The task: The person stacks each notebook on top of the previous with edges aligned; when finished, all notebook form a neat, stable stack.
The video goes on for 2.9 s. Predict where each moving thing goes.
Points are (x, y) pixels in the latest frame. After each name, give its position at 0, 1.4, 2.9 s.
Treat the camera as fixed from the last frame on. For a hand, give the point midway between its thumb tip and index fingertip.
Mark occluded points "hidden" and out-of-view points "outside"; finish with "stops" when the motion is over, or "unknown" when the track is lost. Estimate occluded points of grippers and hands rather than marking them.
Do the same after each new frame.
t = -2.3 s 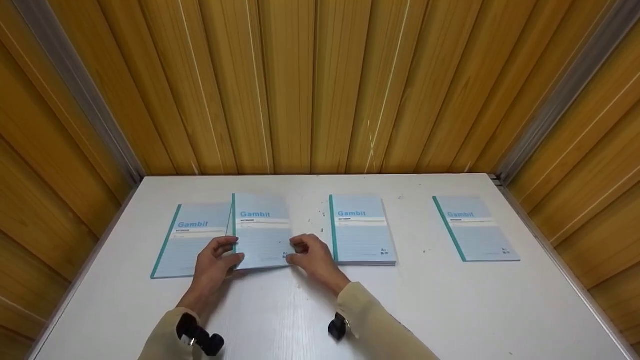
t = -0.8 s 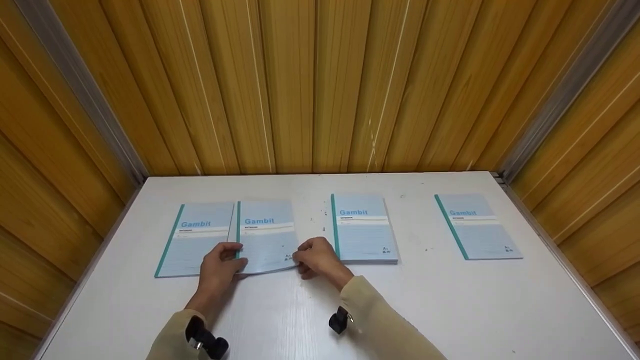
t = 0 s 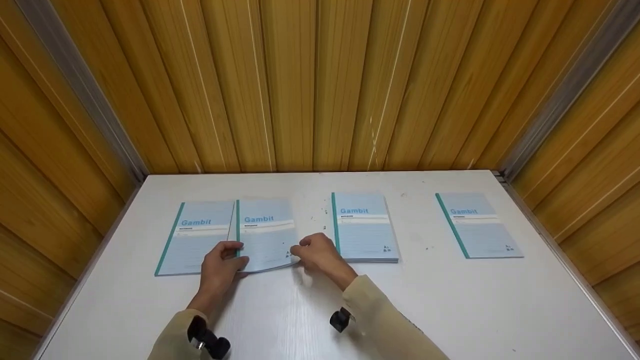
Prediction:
light blue Gambit notebook: (267, 234) (266, 234) (278, 226)
left hand: (250, 256) (251, 256) (262, 250)
right hand: (301, 252) (304, 254) (310, 241)

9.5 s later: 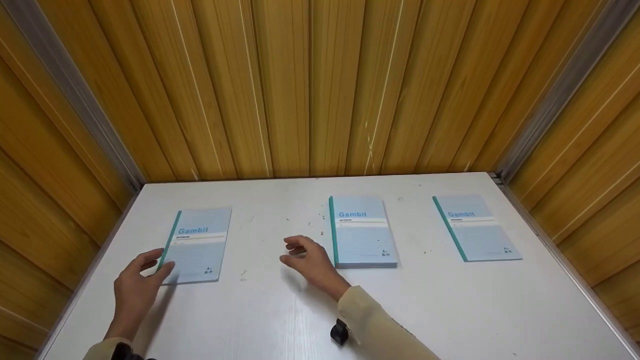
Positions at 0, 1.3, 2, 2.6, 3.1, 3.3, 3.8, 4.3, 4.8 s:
light blue Gambit notebook: (196, 244) (197, 245) (204, 246) (206, 248) (210, 247) (212, 249) (225, 242) (252, 226) (282, 217)
left hand: (172, 261) (172, 278) (175, 280) (185, 272) (190, 272) (194, 275) (206, 267) (233, 255) (260, 250)
right hand: (288, 252) (243, 272) (239, 273) (244, 267) (247, 258) (248, 262) (261, 259) (286, 247) (316, 239)

